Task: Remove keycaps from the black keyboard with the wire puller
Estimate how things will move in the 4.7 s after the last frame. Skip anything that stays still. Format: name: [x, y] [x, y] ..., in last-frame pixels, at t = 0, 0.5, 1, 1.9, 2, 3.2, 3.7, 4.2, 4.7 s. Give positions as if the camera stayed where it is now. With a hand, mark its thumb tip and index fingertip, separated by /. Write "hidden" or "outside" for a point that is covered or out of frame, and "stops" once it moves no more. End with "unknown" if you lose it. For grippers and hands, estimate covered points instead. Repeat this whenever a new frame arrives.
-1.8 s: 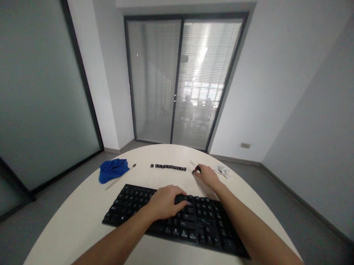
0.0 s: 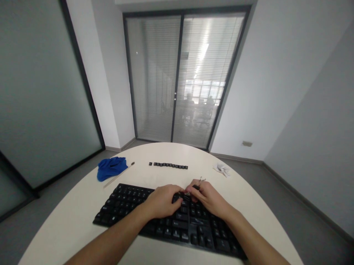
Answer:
right hand: [188, 188]/[188, 195] [190, 192]/[189, 201] [190, 185]/[190, 196] [193, 191]/[194, 197] [193, 190]/[193, 196] [195, 180]/[198, 191] [191, 192]/[192, 196] [193, 185]/[192, 190] [192, 193]/[192, 197]

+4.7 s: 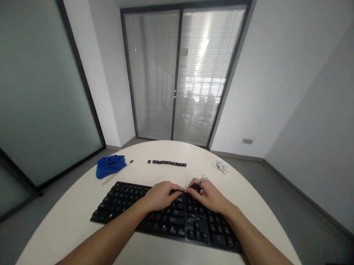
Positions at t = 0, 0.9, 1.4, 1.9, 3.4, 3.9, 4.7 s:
wire keycap puller: [195, 186] [196, 180] [191, 186] [195, 178] [194, 186] [195, 185] [201, 180]
black keycap: hidden hidden hidden [183, 188] [181, 188] [178, 182] [189, 176]
left hand: [181, 194]/[187, 192] [180, 194]/[183, 193] [180, 192]/[185, 192] [182, 195]/[181, 195] [180, 189]/[183, 189] [179, 181]/[178, 180] [183, 196]/[184, 189]
right hand: [188, 189]/[189, 194] [189, 181]/[192, 189] [184, 188]/[184, 192] [189, 179]/[190, 190] [185, 188]/[182, 189] [188, 185]/[184, 188] [192, 179]/[190, 175]

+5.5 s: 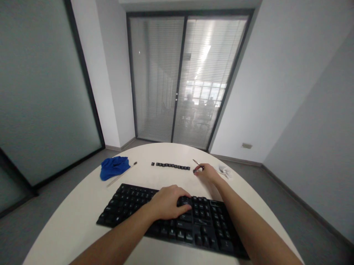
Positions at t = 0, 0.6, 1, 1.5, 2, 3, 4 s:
wire keycap puller: [201, 166] [197, 164] [195, 164] [194, 164] [193, 164] [201, 186] [198, 184]
black keyboard: [172, 217] [172, 217] [172, 217] [172, 217] [172, 217] [164, 218] [165, 218]
black keycap: [195, 172] [192, 169] stops
left hand: [190, 208]/[191, 198] [190, 207]/[191, 198] [190, 208]/[191, 199] [190, 207]/[191, 198] [190, 208]/[191, 199] [184, 201]/[185, 196] [184, 200]/[186, 197]
right hand: [196, 174]/[196, 171] [193, 171]/[193, 168] [192, 171]/[192, 168] [190, 171]/[190, 168] [189, 170]/[190, 166] [195, 185]/[194, 193] [193, 185]/[193, 191]

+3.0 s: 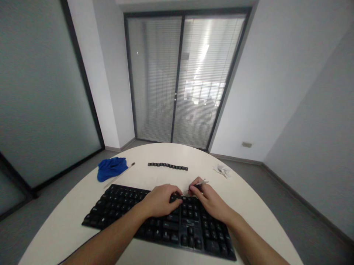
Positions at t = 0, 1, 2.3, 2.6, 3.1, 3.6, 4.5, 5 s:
wire keycap puller: [197, 186] [195, 184] [191, 187] [190, 189] [192, 188] [194, 185] [195, 188] [193, 193]
black keycap: hidden hidden hidden hidden hidden [184, 191] [179, 185] [182, 188]
left hand: [181, 201]/[182, 197] [181, 201]/[183, 197] [181, 201]/[184, 196] [182, 202]/[184, 198] [184, 199]/[184, 198] [183, 193]/[185, 190] [181, 181]/[179, 184] [183, 184]/[182, 187]
right hand: [192, 185]/[191, 194] [190, 185]/[190, 191] [186, 187]/[186, 193] [185, 191]/[184, 195] [187, 189]/[186, 194] [189, 185]/[186, 188] [191, 189]/[185, 191] [184, 194]/[182, 188]

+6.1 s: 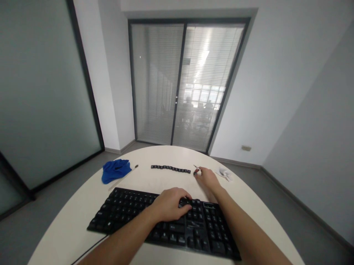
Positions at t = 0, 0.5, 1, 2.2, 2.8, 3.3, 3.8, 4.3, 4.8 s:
wire keycap puller: [199, 170] [205, 168] [208, 185] [205, 187] [200, 191] [198, 191] [200, 190] [203, 187] [199, 191]
left hand: [190, 208]/[192, 201] [191, 207]/[194, 200] [190, 205]/[193, 202] [189, 203]/[192, 201] [190, 204]/[194, 200] [189, 204]/[190, 201] [192, 202]/[191, 201] [190, 200]/[193, 195] [192, 197]/[193, 196]
right hand: [198, 175]/[197, 173] [202, 166]/[200, 169] [200, 183]/[198, 184] [198, 186]/[200, 194] [194, 193]/[193, 199] [194, 193]/[192, 199] [196, 189]/[193, 197] [198, 186]/[195, 194] [193, 192]/[190, 200]

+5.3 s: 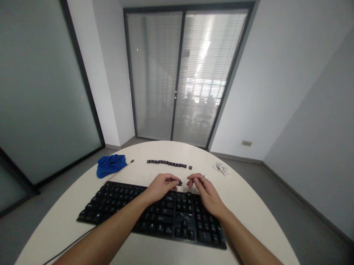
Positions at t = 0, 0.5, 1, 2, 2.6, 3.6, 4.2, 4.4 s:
wire keycap puller: [196, 181] [195, 184] [206, 175] [200, 167] [207, 173] [202, 182] [198, 186] [200, 186]
black keycap: [180, 183] [183, 182] [199, 174] [194, 168] stops
left hand: [182, 182]/[181, 182] [181, 184]/[182, 182] [185, 202]/[187, 194] stops
right hand: [195, 178]/[188, 179] [185, 186]/[183, 181] [201, 176]/[201, 174] [196, 169]/[196, 166] [208, 163]/[199, 171] [195, 178]/[196, 186] [190, 186]/[192, 193] [192, 187]/[191, 191]

